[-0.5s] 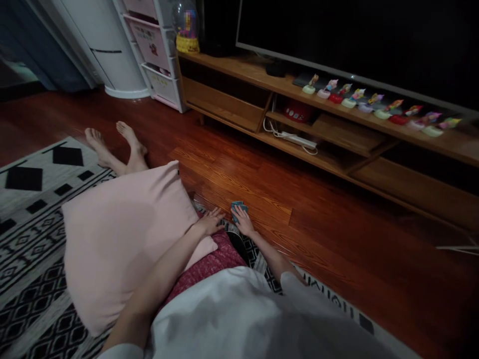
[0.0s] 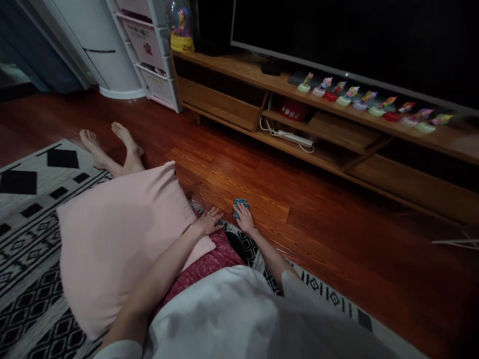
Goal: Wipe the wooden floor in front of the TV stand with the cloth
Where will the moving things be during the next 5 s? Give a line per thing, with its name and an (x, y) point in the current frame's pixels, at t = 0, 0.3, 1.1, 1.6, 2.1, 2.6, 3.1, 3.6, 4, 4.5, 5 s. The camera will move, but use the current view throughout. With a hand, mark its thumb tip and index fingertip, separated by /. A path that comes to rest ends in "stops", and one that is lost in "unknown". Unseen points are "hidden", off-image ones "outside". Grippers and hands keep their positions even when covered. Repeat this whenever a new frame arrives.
blue cleaning cloth: (241, 208) (239, 208) (257, 219) (256, 205) (264, 228) (263, 216) (291, 218) (262, 223) (296, 215) (234, 211) (278, 209)
right hand: (236, 218)/(232, 206) (235, 218)/(231, 205) (253, 230)/(248, 216) (250, 214)/(249, 200) (261, 240)/(258, 224) (258, 224)/(256, 212) (276, 219)/(285, 208) (258, 239)/(255, 222) (283, 214)/(294, 206) (236, 226)/(227, 211) (266, 210)/(275, 201)

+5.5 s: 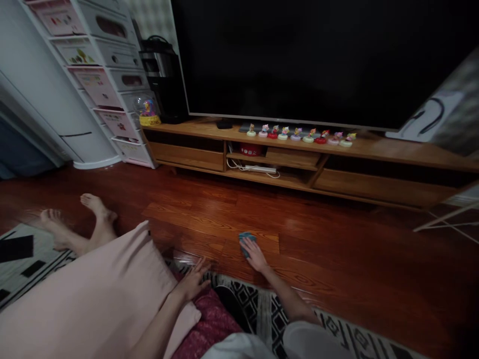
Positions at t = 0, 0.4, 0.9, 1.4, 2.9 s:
blue cleaning cloth: (247, 242) (261, 257) (256, 229) (240, 260) (248, 265)
right hand: (249, 260)/(240, 243) (257, 272)/(252, 253) (248, 238)/(247, 224) (233, 275)/(230, 256) (242, 277)/(239, 260)

